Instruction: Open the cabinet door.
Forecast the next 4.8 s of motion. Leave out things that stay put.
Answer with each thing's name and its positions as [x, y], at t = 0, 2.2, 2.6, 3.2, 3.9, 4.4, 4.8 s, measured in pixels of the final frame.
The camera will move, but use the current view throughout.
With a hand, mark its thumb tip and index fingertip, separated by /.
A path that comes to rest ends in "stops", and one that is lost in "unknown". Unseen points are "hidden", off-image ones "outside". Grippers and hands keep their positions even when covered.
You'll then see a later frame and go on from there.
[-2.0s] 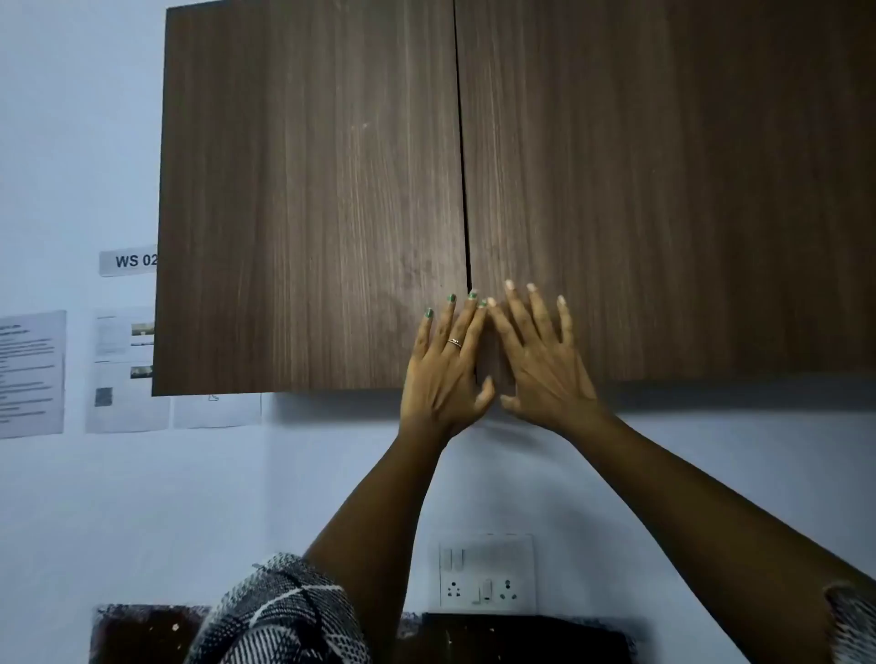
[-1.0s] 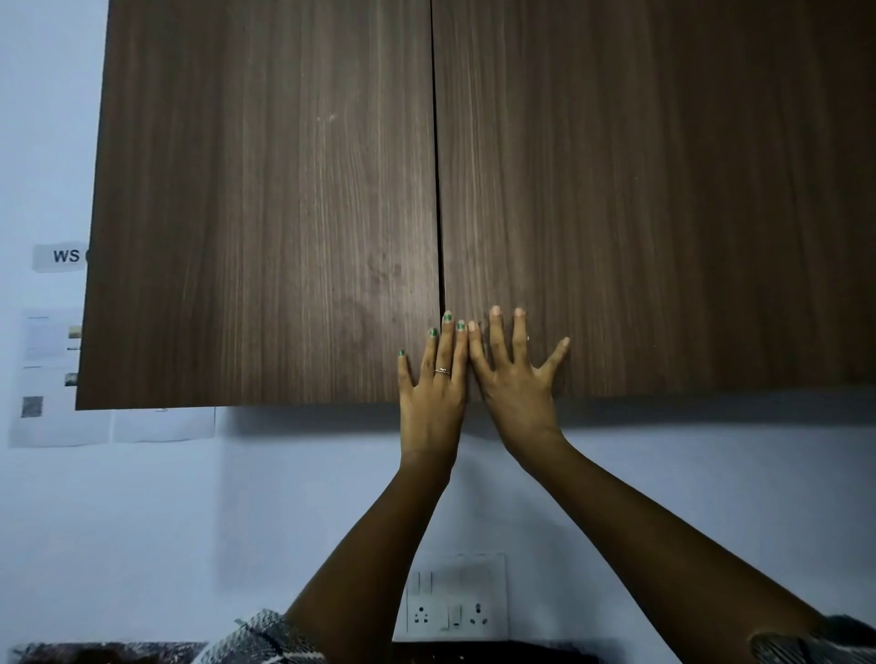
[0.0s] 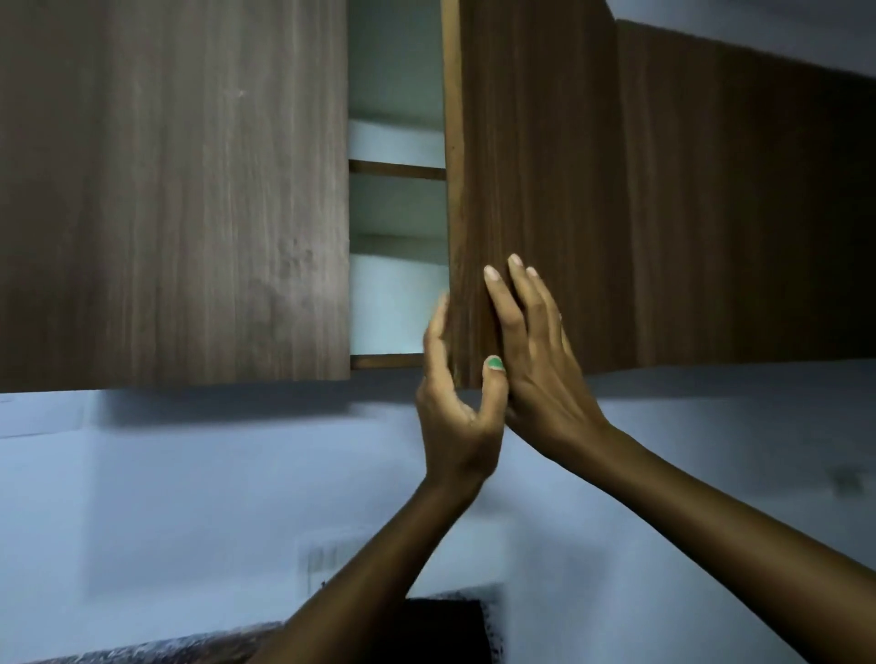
wooden cabinet door (right-hinged): [541, 185] [864, 140] [844, 192] [844, 192] hidden hidden hidden
wooden cabinet door (left-hinged): [175, 192] [175, 192] [175, 192] [175, 192] [193, 199] [184, 165] [67, 95]
left hand: [493, 355]/[450, 291] outside [782, 452]/[763, 382] [406, 372]/[407, 333] [360, 358]/[314, 298] [363, 360]/[307, 292] [333, 363]/[266, 274]
right hand: [469, 358]/[486, 267] outside [774, 392]/[754, 347] [409, 374]/[404, 331] [337, 338]/[345, 310] [330, 346]/[343, 309] [296, 347]/[326, 299]

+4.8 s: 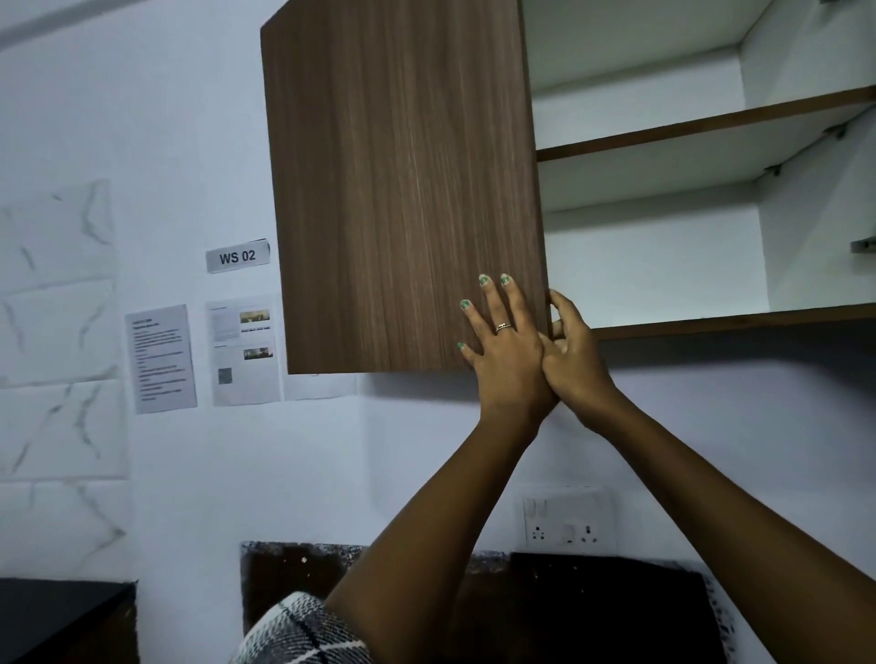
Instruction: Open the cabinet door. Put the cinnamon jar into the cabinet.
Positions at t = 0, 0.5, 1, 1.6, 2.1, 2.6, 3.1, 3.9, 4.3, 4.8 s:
wooden cabinet door (left-hinged): [408, 185] [325, 145] [159, 102] [75, 124] [96, 138] [205, 277] stops
left hand: [561, 344]/[503, 275] [449, 369]/[372, 258] [157, 424]/[40, 242] outside outside outside/[20, 377] outside/[427, 640] outside outside outside
right hand: [530, 332]/[546, 288] [405, 340]/[433, 277] [65, 384]/[110, 292] outside outside [3, 434]/[25, 393] outside outside outside outside

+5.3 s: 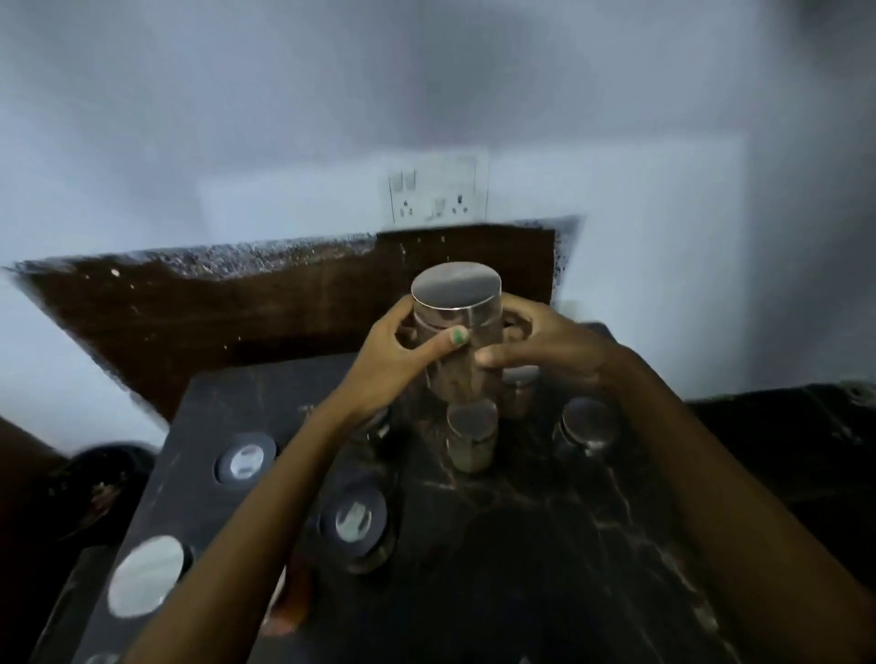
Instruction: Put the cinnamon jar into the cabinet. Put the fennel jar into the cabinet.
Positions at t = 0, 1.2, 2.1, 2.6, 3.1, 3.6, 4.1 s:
cinnamon jar with silver lid: [458, 330] hidden hidden hidden outside outside outside
left hand: [460, 333]/[451, 293] outside outside outside outside outside [275, 265]/[253, 206]
right hand: [477, 361]/[461, 311] outside outside outside outside outside [333, 239]/[323, 174]

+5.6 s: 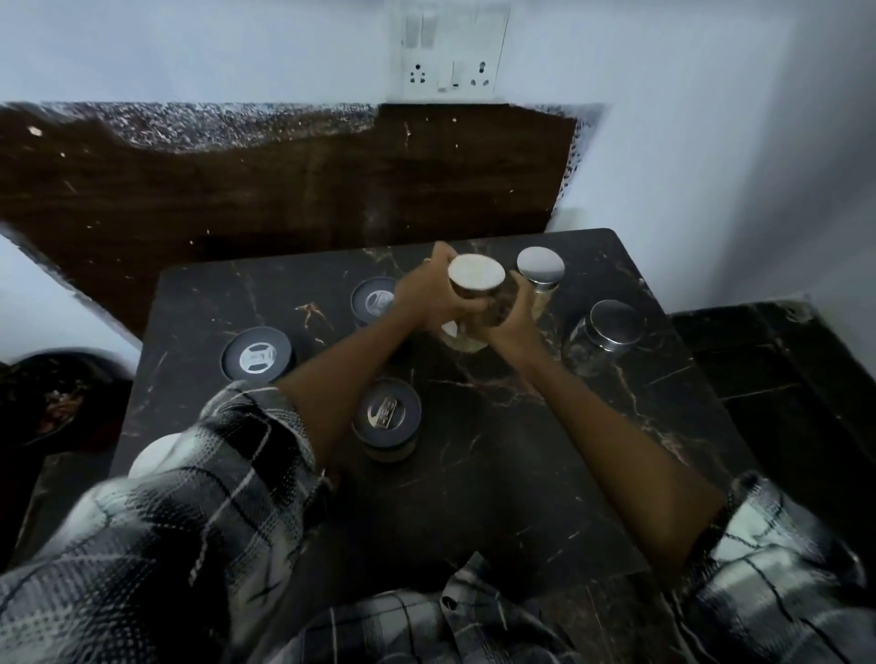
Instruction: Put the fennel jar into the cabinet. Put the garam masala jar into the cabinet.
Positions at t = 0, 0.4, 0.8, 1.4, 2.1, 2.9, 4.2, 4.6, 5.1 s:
fennel jar with silver lid: [471, 301] [466, 130] outside hidden hidden hidden hidden hidden hidden
left hand: [487, 303]/[456, 260] [518, 74]/[431, 44] outside unknown
right hand: [459, 322]/[510, 273] [412, 198]/[518, 127] outside unknown

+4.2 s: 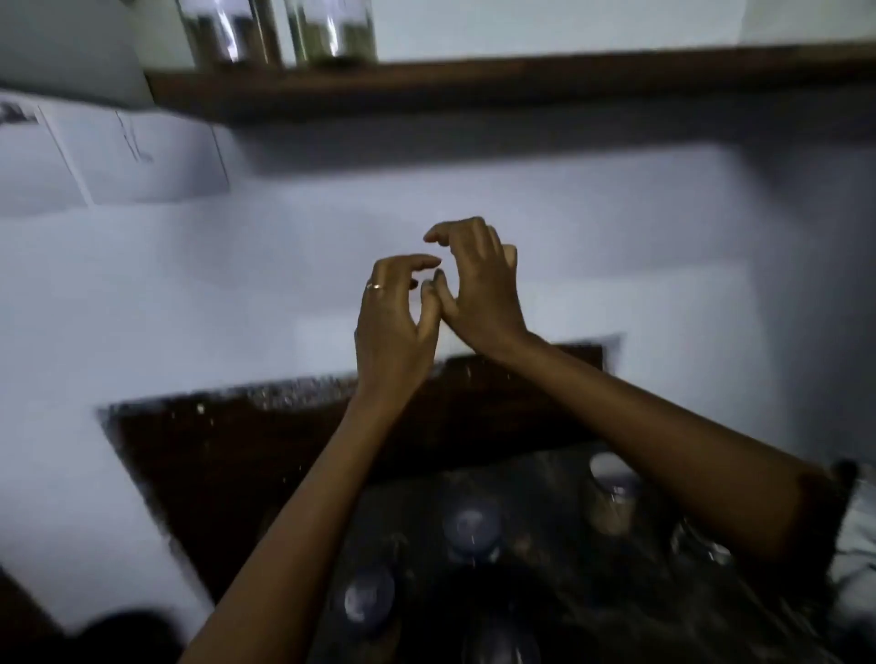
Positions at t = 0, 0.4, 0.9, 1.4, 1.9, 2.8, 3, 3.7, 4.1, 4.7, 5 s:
garam masala jar with gray lid: [501, 643] [501, 643] outside [506, 647] [479, 425] [476, 53] [472, 2] outside outside outside outside
left hand: [427, 279]/[433, 256] [484, 522]/[483, 486] outside/[501, 618] outside/[493, 576] [499, 396]/[457, 343] [468, 40]/[415, 23] [468, 84]/[435, 15] [476, 60]/outside [480, 76]/outside [463, 102]/outside [461, 107]/outside
right hand: [440, 273]/[428, 239] [491, 511]/[482, 477] outside/[519, 644] outside/[507, 606] [510, 435]/[476, 399] [438, 132]/[518, 39] [458, 88]/[492, 14] outside outside [438, 21]/[463, 55] [436, 25]/[474, 39]

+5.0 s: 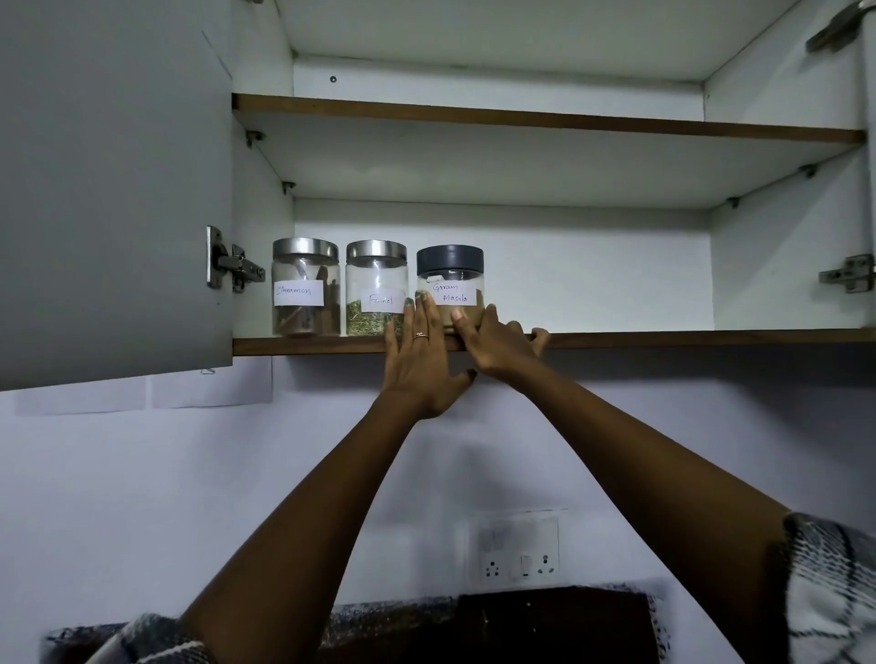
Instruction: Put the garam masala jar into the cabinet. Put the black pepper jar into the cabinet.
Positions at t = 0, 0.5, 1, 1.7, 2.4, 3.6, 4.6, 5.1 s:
black pepper jar with gray lid: outside outside outside outside outside [514, 398] [495, 403] [537, 357]
left hand: [477, 364]/[427, 291] [470, 379]/[430, 309] [465, 636]/[470, 582] outside outside [515, 309]/[461, 295] [455, 337]/[497, 355] [509, 351]/[497, 325]
right hand: [459, 308]/[489, 311] [465, 324]/[497, 293] [487, 634]/[471, 593] outside outside [524, 389]/[501, 380] [481, 428]/[530, 368] [495, 396]/[572, 327]

